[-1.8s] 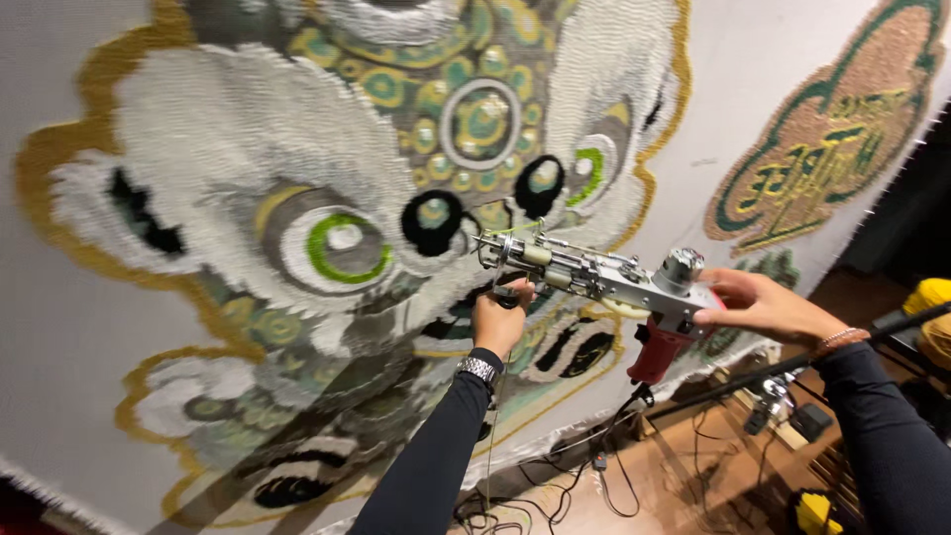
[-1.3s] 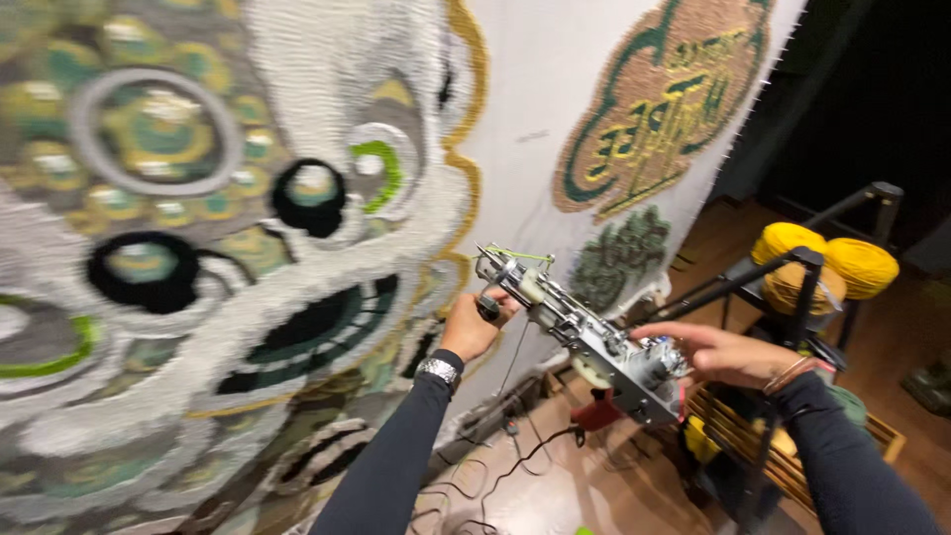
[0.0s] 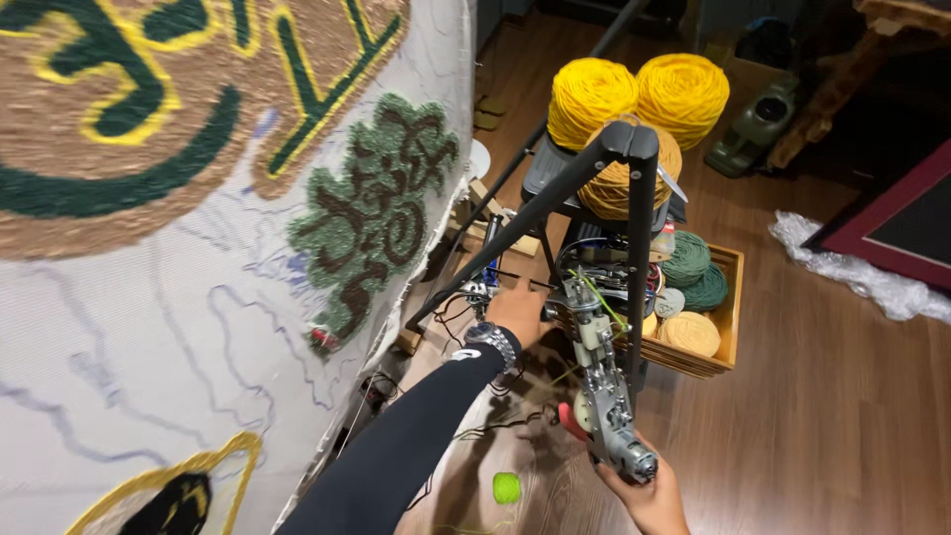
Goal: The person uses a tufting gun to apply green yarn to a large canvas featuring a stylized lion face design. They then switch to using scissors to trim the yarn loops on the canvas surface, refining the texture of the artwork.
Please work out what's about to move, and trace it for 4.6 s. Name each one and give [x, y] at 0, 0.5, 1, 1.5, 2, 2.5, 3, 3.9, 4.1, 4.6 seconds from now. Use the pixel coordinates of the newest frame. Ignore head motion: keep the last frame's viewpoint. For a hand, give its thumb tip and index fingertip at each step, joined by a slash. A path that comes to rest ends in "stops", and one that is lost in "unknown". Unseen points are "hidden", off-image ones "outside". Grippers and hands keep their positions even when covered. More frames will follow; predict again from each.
silver tufting gun with red handle: [599, 374] [551, 331] [539, 309] [533, 307] [533, 289] [525, 262] stops
lime green yarn ball: [507, 487] [507, 487] [507, 487] [507, 487] [507, 487] [507, 487] [503, 388] [508, 284] [504, 314] [491, 302]
left hand: [551, 327]/[537, 304] [513, 279]/[515, 266] [504, 305]/[513, 285] [484, 341]/[491, 333] [481, 343]/[483, 334] [472, 350]/[476, 340] [481, 370]/[474, 355] [496, 303]/[508, 262] [489, 338]/[500, 281] [513, 338]/[490, 278]
right hand: [597, 466]/[617, 424] [546, 401]/[571, 371] [533, 375]/[553, 351] [523, 356]/[546, 334] [514, 326]/[530, 316] [496, 413]/[507, 381] [495, 399]/[500, 364] [530, 328]/[521, 320] [575, 305]/[559, 311] [546, 364]/[545, 382]

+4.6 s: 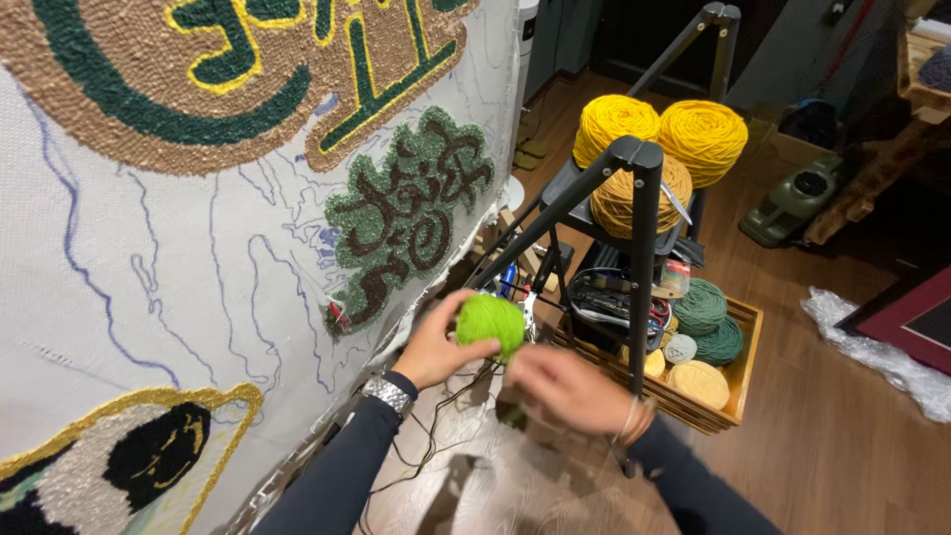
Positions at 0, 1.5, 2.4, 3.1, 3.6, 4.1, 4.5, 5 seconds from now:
lime green yarn ball: [489, 325] [467, 408] [405, 327] [486, 397] [515, 375] [519, 444] [492, 416] [475, 401]
left hand: [495, 347]/[486, 297] [469, 412]/[454, 369] [389, 328]/[392, 314] [463, 388]/[473, 370] [497, 375]/[492, 351] [505, 444]/[515, 403] [457, 408]/[479, 382] [440, 390]/[467, 367]
right hand: [518, 371]/[516, 389] [511, 420]/[507, 430] [499, 521]/[504, 526] outside [546, 454]/[536, 447] [542, 418]/[542, 415] [521, 469]/[519, 469] outside

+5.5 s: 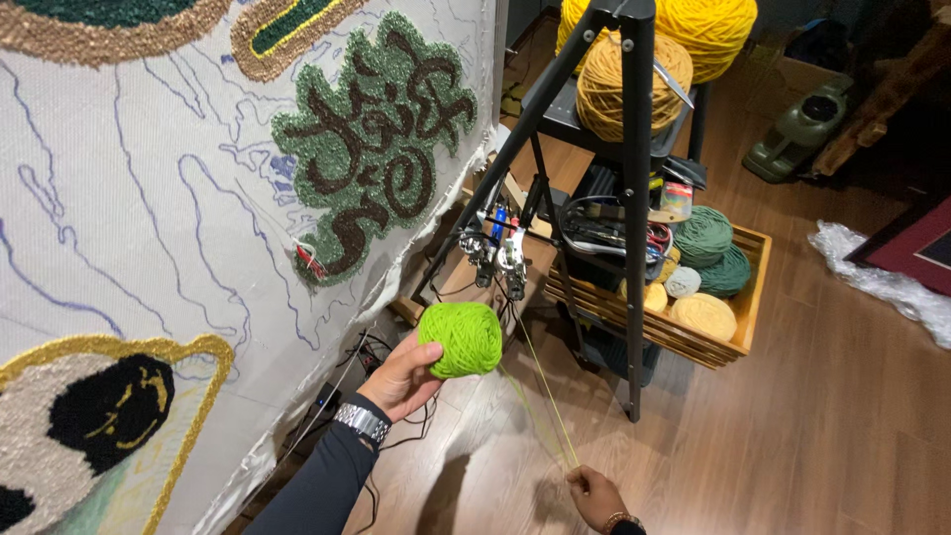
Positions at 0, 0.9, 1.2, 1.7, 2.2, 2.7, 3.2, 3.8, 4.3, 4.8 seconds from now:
lime green yarn ball: [459, 339] [481, 330] [503, 325] [495, 336] [481, 344] [477, 347] [468, 309] [414, 280] [72, 228] [277, 310]
left hand: [437, 347]/[459, 318] [480, 337]/[473, 283] [508, 328]/[484, 263] [496, 336]/[488, 288] [483, 344]/[487, 307] [478, 346]/[484, 311] [460, 300]/[468, 289] [406, 280]/[414, 265] [60, 247]/[47, 198] [239, 343]/[270, 265]
right hand: [566, 479]/[566, 473] [504, 269]/[517, 270] [506, 283]/[511, 281] [516, 300]/[518, 294] [552, 290]/[546, 289] [529, 280]/[526, 273] [497, 333]/[489, 311] [415, 454]/[413, 461] [490, 374]/[484, 386] [402, 392]/[401, 305]

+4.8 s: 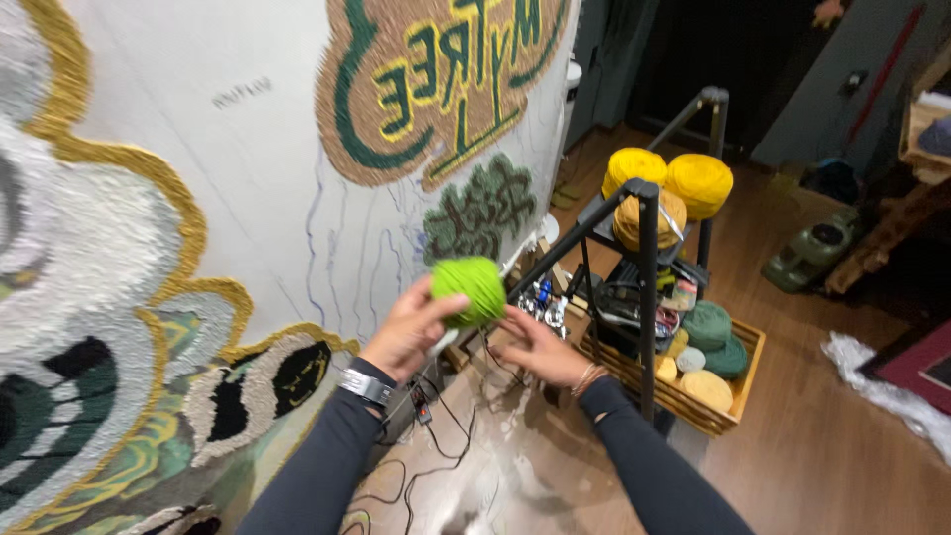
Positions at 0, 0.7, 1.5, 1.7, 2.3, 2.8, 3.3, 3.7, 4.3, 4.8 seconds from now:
lime green yarn ball: [468, 291] [449, 323] [415, 337] [428, 358] [394, 340] [427, 421] [373, 348] [404, 360] [434, 370] [486, 354]
left hand: [460, 299]/[460, 274] [428, 336]/[440, 305] [388, 354]/[409, 320] [419, 376]/[419, 337] [394, 351]/[372, 327] [387, 435]/[423, 386] [351, 363]/[367, 341] [415, 384]/[373, 353] [456, 394]/[410, 343] [503, 386]/[465, 328]
right hand: [501, 352]/[501, 309] [471, 336]/[468, 342] [453, 357]/[457, 374] [462, 341]/[461, 359] [454, 372]/[457, 394] [474, 358]/[478, 381] [462, 381]/[459, 404] [449, 383]/[451, 376] [464, 360]/[461, 352] [515, 349]/[515, 340]

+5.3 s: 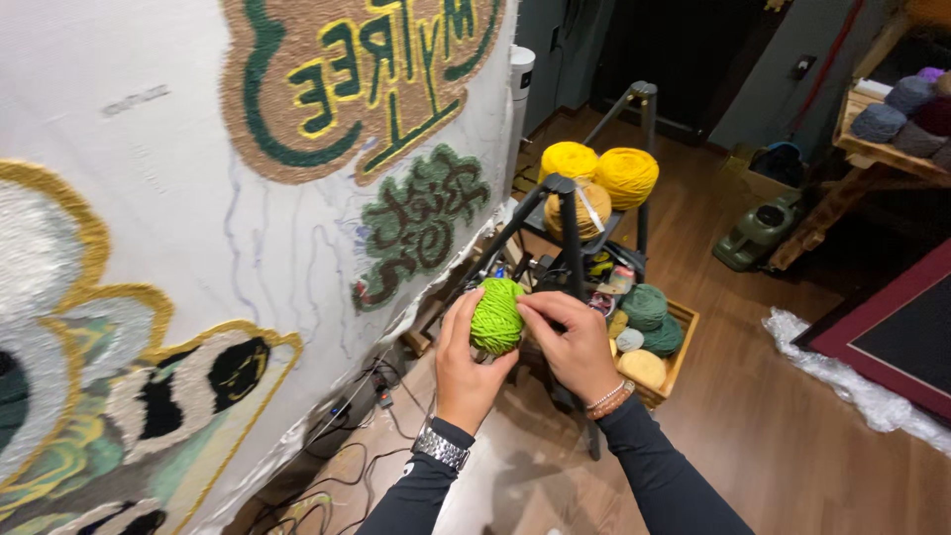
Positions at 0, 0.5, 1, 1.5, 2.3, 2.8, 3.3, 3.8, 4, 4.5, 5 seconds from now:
lime green yarn ball: [496, 315] [596, 286] [624, 280] [653, 289] [615, 347] [615, 347] [615, 347] [615, 347] hidden hidden hidden
small silver scissors: [588, 208] [588, 208] [588, 208] [588, 208] [588, 208] [562, 178] [482, 173] [149, 447] outside outside outside
left hand: [514, 350]/[479, 289] [609, 318]/[590, 259] [633, 304]/[621, 251] [674, 314]/[633, 258] [629, 278]/[618, 285] [580, 218]/[565, 239] [430, 276]/[427, 273] [176, 533]/[207, 478] outside outside outside
right hand: [526, 311]/[524, 298] [620, 280]/[617, 280] [651, 279]/[649, 276] [666, 296]/[671, 275] [625, 266]/[628, 261] [560, 198]/[557, 202] [466, 201]/[457, 203] [210, 418]/[218, 432] [84, 527]/[104, 529] outside outside

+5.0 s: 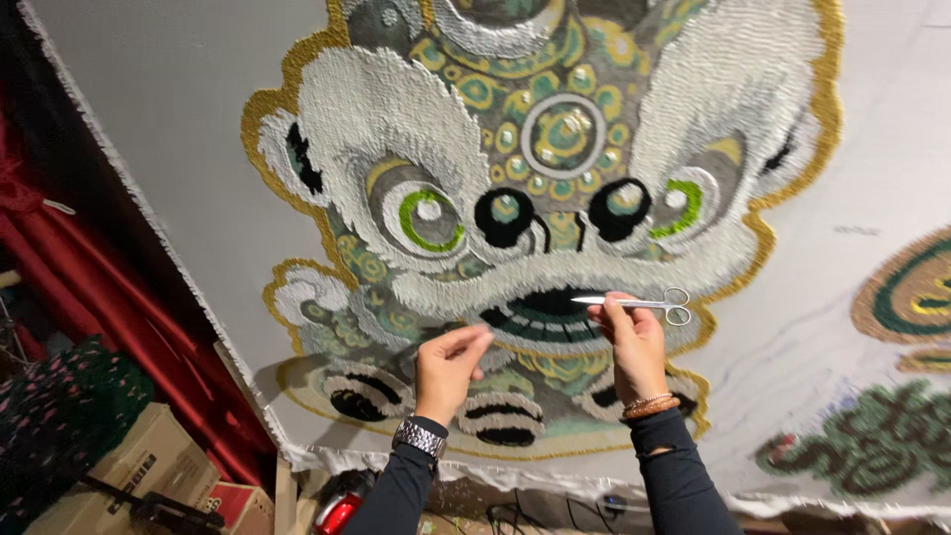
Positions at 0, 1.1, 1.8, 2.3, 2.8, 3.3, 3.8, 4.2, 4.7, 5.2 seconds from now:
small silver scissors: [636, 303] [544, 240] [500, 242] [498, 244] [496, 245] [495, 245] [496, 260] [506, 262] stops
left hand: [483, 340]/[485, 335] [464, 245]/[465, 214] [470, 248]/[468, 215] [461, 245]/[468, 217] [456, 244]/[467, 216] [453, 245]/[466, 216] [459, 248]/[468, 217] [475, 254]/[467, 243] [463, 247]/[461, 243] [466, 253]/[463, 250]
right hand: [614, 301]/[606, 296] [522, 247]/[521, 243] [488, 240]/[492, 233] [486, 243]/[489, 235] [486, 242]/[488, 234] [486, 241]/[488, 234] [484, 256]/[486, 249] [493, 259]/[498, 253] stops

